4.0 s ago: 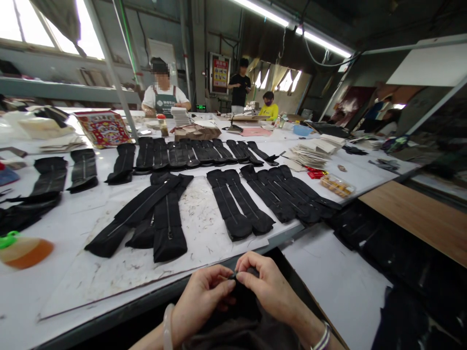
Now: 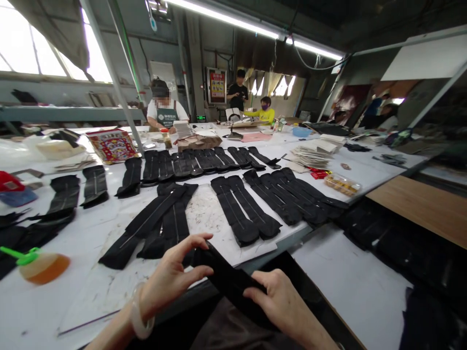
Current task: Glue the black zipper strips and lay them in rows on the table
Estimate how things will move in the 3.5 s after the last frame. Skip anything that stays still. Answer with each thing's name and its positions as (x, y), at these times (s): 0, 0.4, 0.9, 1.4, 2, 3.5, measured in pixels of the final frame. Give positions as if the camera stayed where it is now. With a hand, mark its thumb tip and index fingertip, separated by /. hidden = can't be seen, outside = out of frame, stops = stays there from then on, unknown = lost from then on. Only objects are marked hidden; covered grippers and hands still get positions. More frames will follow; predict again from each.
black zipper strip: (232, 282) (246, 302) (233, 303) (228, 292) (225, 287) (236, 298)
left hand: (209, 265)/(205, 251) (222, 268)/(221, 272) (220, 276)/(221, 280) (220, 277)/(223, 255) (229, 272)/(228, 274) (236, 279)/(234, 284)
right hand: (247, 288)/(257, 305) (262, 309)/(274, 325) (235, 290)/(238, 311) (232, 279)/(234, 300) (244, 292)/(229, 279) (240, 278)/(238, 280)

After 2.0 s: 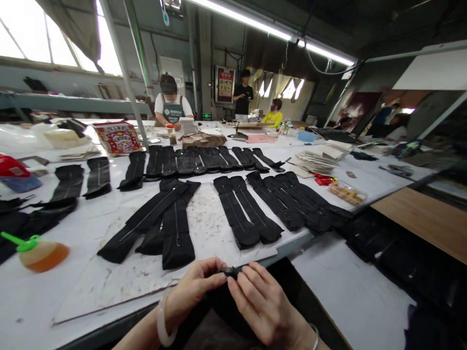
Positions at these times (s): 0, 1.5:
black zipper strip: (225, 292) (236, 304)
left hand: (230, 275)/(228, 277) (237, 284)/(234, 289)
right hand: (244, 298)/(229, 283) (240, 282)/(238, 284)

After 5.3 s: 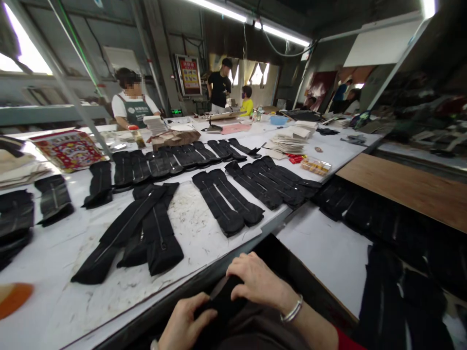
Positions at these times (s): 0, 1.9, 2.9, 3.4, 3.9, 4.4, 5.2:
black zipper strip: (223, 301) (453, 333) stops
black zipper strip: (383, 301) (366, 309) (370, 282) (328, 268) hidden hidden (253, 286)
left hand: (219, 310)/(216, 318) (273, 295)/(270, 290) (353, 277)/(365, 277) (242, 317)/(252, 291) unknown
right hand: (228, 296)/(227, 285) (376, 297)/(380, 297) (390, 312)/(381, 304) (351, 280)/(347, 280) (246, 299)/(237, 266) (270, 267)/(275, 238) (262, 260)/(265, 265)

